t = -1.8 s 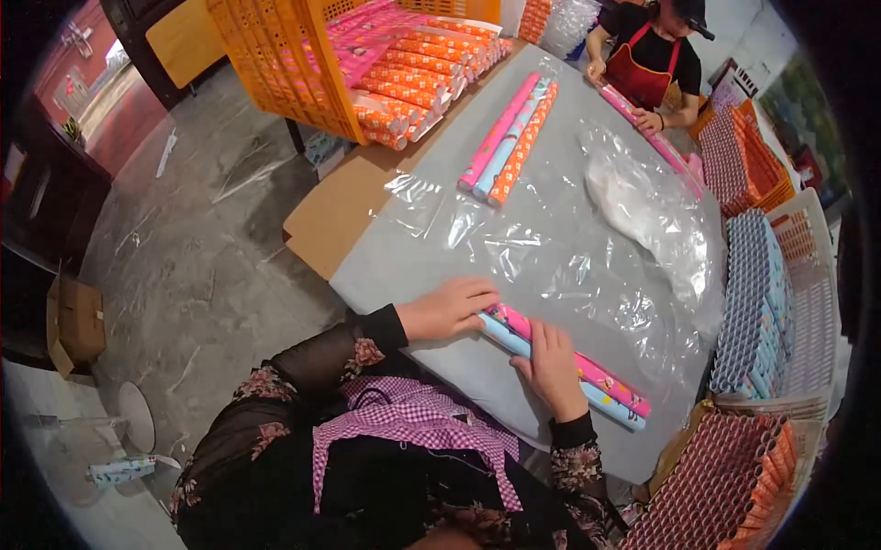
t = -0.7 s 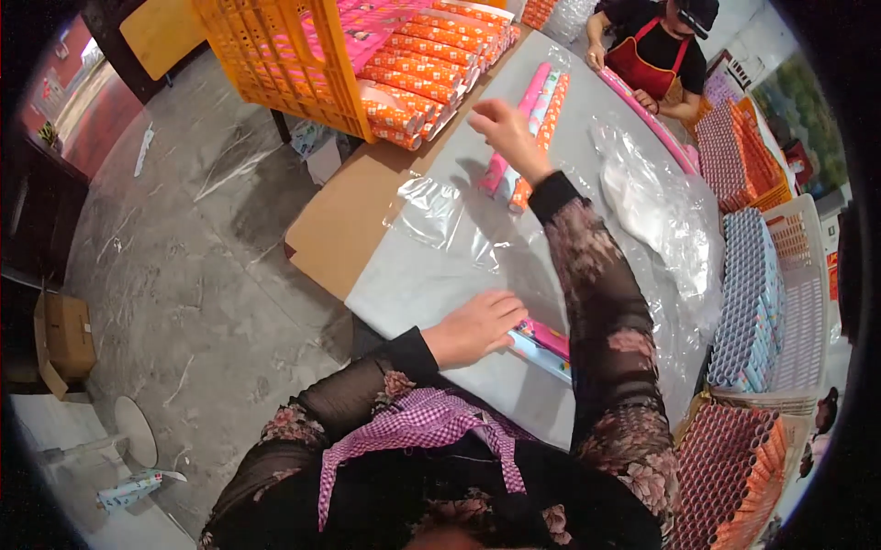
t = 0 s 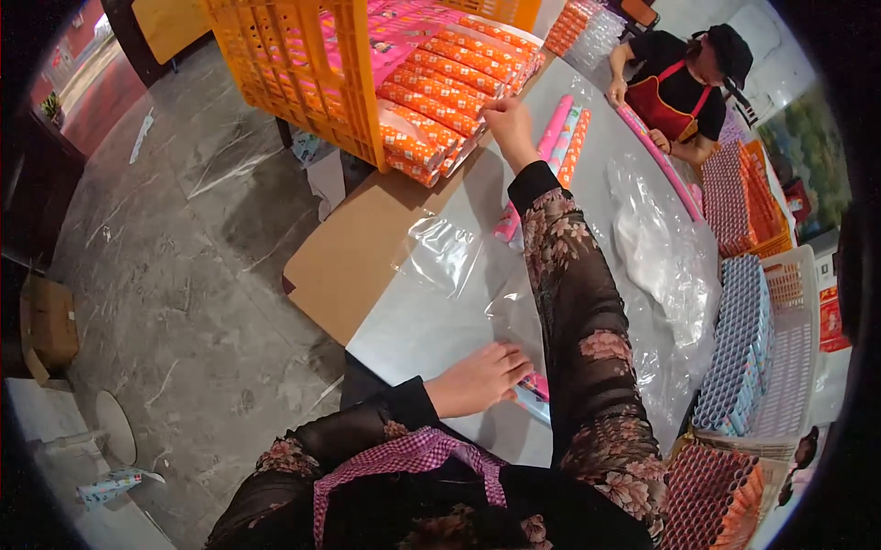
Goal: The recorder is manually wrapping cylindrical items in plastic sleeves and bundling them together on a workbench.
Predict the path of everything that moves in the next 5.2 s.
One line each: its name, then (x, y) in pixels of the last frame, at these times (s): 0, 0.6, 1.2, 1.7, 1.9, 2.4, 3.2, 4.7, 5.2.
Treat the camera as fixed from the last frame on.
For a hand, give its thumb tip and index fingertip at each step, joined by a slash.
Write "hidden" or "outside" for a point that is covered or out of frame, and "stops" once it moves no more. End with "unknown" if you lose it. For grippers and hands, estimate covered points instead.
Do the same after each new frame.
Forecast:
orange patterned paper roll: hidden (445, 68) (459, 75) (463, 83) (496, 105) (521, 127) (586, 271) (544, 427) (541, 426)
pink patterned paper roll: (542, 386) (542, 386) (542, 386) (542, 386) (542, 386) (542, 386) (542, 386) (598, 441) (598, 439)
light blue patterned paper roll: (538, 407) (538, 407) (538, 407) (538, 407) (538, 407) (538, 407) (538, 407) (586, 451) (586, 448)
left hand: (511, 399)/(529, 363) (513, 401)/(529, 366) (512, 402)/(532, 368) (511, 401)/(531, 368) (511, 400)/(530, 369) (510, 396)/(529, 367) (503, 378)/(524, 353) (477, 413)/(524, 355) (478, 401)/(520, 357)
right hand: (486, 110)/(486, 106) (483, 91)/(487, 82) (499, 106)/(508, 103) (504, 117)/(514, 108) (538, 138)/(546, 137) (555, 167)/(559, 146) (625, 369)/(639, 349) (604, 473)/(615, 463) (606, 467)/(620, 457)

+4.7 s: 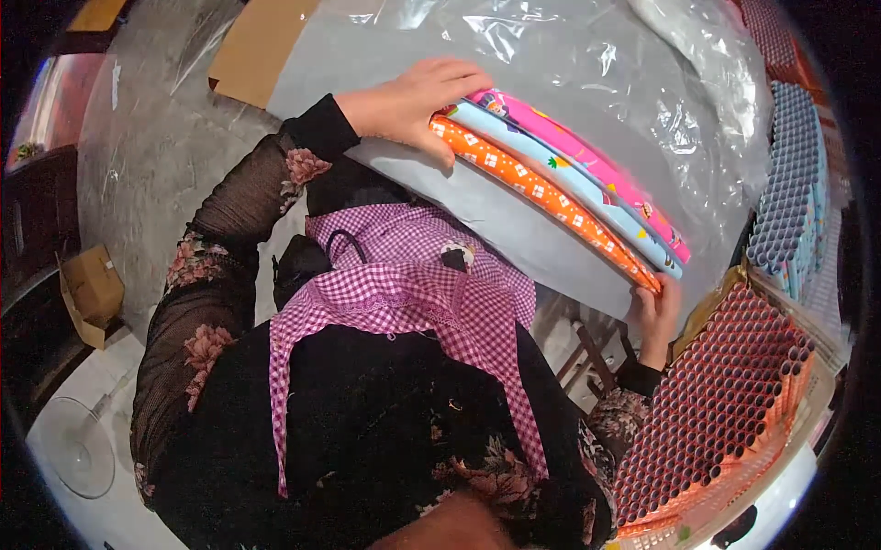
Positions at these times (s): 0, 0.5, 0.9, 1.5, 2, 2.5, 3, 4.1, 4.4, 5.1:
orange patterned paper roll: (553, 199) (548, 197) (554, 196) (560, 190) (561, 192) (563, 196) (571, 204) (589, 219) (605, 237) (599, 233)
pink patterned paper roll: (595, 165) (594, 166) (587, 157) (580, 158) (579, 157) (587, 159) (599, 172) (612, 184) (621, 201) (617, 199)
light blue patterned paper roll: (574, 180) (573, 179) (571, 175) (568, 173) (570, 174) (575, 177) (585, 189) (607, 203) (615, 220) (610, 216)
clear plastic sleeve: (468, 25) (468, 25) (468, 25) (468, 25) (468, 25) (468, 25) (468, 25) (516, 34) (447, 37) (397, 50)
left hand: (447, 166)/(495, 84) (447, 150)/(490, 86) (449, 148)/(486, 86) (459, 85)/(471, 34) (431, 55)/(471, 43) (449, 114)/(457, 99) (465, 168)/(497, 92) (545, 92)/(571, 81) (409, 66)/(440, 59) (562, 95)/(537, 64)
right hand: (641, 290)/(654, 278) (644, 280)/(661, 269) (598, 246)/(640, 209) (517, 185)/(539, 108) (516, 184)/(542, 107) (519, 184)/(540, 110) (521, 186)/(539, 115) (514, 171)/(526, 117) (550, 195)/(558, 137) (552, 200)/(558, 142)

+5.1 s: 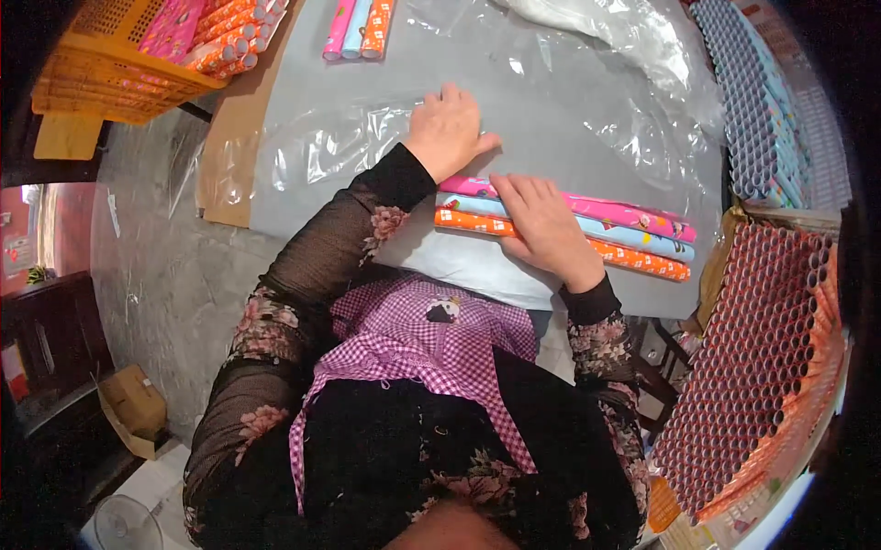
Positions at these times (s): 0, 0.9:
left hand: (492, 131)/(460, 111) (456, 150)/(453, 147)
right hand: (514, 232)/(498, 177) (505, 228)/(481, 170)

